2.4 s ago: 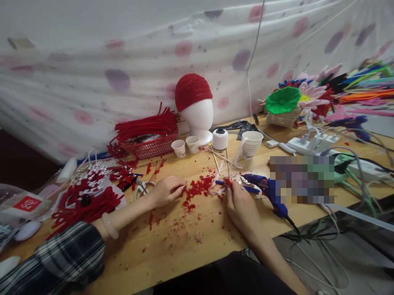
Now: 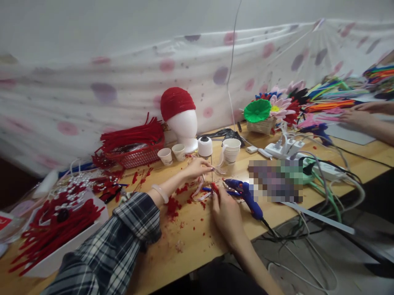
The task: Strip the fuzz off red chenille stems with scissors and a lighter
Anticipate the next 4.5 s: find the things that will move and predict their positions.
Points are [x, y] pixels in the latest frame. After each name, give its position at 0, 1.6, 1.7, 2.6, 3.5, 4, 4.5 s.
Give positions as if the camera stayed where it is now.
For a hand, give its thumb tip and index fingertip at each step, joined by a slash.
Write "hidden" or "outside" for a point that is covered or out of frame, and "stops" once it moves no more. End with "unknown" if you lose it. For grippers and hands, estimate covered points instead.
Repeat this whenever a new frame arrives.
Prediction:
red lighter: [214, 188] hidden hidden [218, 196] [223, 198] [226, 198] [201, 193]
pile of red fuzz: [173, 206] [173, 206] [173, 206] [173, 206] [173, 206] [173, 206] [187, 205]
left hand: [214, 169]/[213, 171] [179, 171]/[175, 174] [176, 175]/[171, 176] [199, 175]/[197, 177] [195, 176]/[196, 175] [187, 190]/[194, 187] [178, 203]/[184, 202]

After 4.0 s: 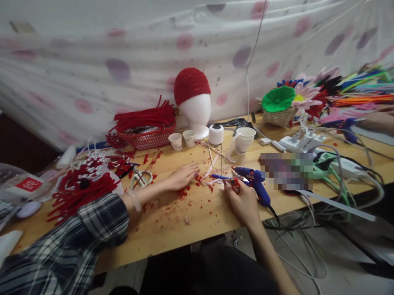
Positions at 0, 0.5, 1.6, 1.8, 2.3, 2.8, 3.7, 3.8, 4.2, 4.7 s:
red lighter: [235, 185] [209, 178] [228, 167] [226, 166] [209, 148] [180, 156] stops
pile of red fuzz: [183, 191] [194, 188] [172, 181] [172, 181] [191, 199] [187, 195] stops
left hand: [196, 174]/[202, 172] [188, 185]/[193, 184] [211, 198]/[215, 183] [205, 208]/[214, 204] [175, 192]/[180, 185] [163, 192]/[166, 192] [148, 164]/[146, 161] [148, 164]/[146, 161] [144, 162]/[143, 159] [143, 165]/[142, 162]
right hand: [226, 183]/[225, 187] [205, 181]/[207, 184] [222, 171]/[222, 171] [220, 170]/[222, 171] [204, 156]/[206, 153] [174, 160]/[176, 155] [155, 169]/[160, 156] [153, 168]/[158, 153] [149, 161]/[156, 149] [149, 161]/[143, 162]

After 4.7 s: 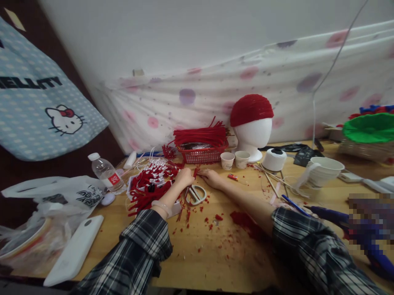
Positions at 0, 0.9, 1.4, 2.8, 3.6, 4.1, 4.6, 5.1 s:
pile of red fuzz: [246, 223] [246, 223] [246, 223] [257, 229] [255, 227] hidden hidden hidden
left hand: [195, 179]/[193, 175] [209, 257]/[206, 237] [199, 255]/[180, 231] [246, 220]/[223, 202] [232, 215]/[224, 200] [219, 207]/[215, 198] [219, 206]/[218, 201] [244, 188]/[250, 186]
right hand: [201, 176]/[194, 177] [220, 194]/[211, 187] unknown

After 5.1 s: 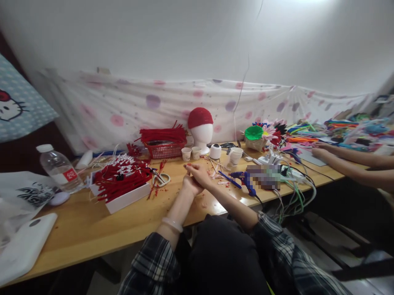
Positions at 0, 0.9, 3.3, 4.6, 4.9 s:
left hand: [196, 163]/[200, 163] [189, 171]/[195, 164] [187, 171]/[187, 162] [157, 180]/[157, 184] [158, 181]/[158, 183]
right hand: [186, 163]/[185, 161] [189, 176]/[184, 166] [189, 159]/[173, 170] unknown

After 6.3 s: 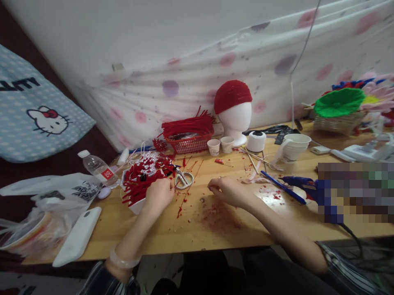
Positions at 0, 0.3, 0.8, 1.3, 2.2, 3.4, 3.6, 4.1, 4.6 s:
red lighter: [219, 161] [219, 161] [219, 161] [219, 161] [219, 161] [223, 160] [242, 147] [230, 173] [227, 167]
thin stripped red chenille stem: hidden hidden hidden [211, 181] [206, 176] [197, 175] [201, 174] [195, 174] [199, 174]
left hand: [170, 188]/[171, 190] [173, 189]/[172, 190] [192, 196]/[194, 196] [207, 173]/[211, 176] [202, 178]/[200, 177] [194, 174]/[189, 177] [196, 175]/[191, 175] [198, 175]/[194, 174] [200, 176]/[201, 175]
right hand: [215, 188]/[212, 194] [203, 180]/[198, 179] [206, 178]/[203, 179] [224, 181]/[221, 184] [291, 194]/[311, 221] [231, 163]/[229, 165] [233, 160]/[231, 161] [219, 167]/[218, 178] [209, 165]/[214, 171]

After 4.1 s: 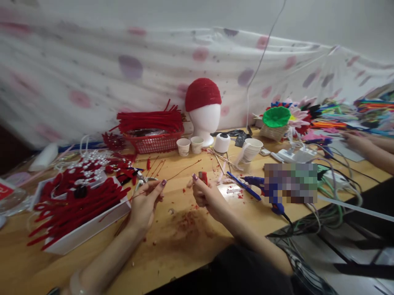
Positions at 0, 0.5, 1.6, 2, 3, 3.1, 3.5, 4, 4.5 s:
red lighter: [203, 178] [199, 171] [211, 173] [221, 169] [216, 172] [214, 172] [204, 176] [206, 175] [197, 189]
thin stripped red chenille stem: [163, 182] [168, 182] [172, 186] [170, 183] [170, 183] [171, 182] [170, 190] [158, 184] [156, 188]
left hand: [168, 183]/[162, 182] [170, 184]/[170, 183] [169, 189]/[168, 191] [166, 187]/[165, 187] [165, 186]/[164, 186] [165, 186]/[166, 184] [170, 189]/[171, 190] [163, 184]/[162, 185] [164, 188]/[161, 188]
right hand: [193, 173]/[190, 185] [180, 171]/[186, 176] [192, 172]/[203, 183] [201, 167]/[212, 176] [199, 169]/[202, 174] [201, 167]/[201, 176] [192, 175]/[195, 185] [205, 164]/[201, 178] [194, 174]/[199, 201]

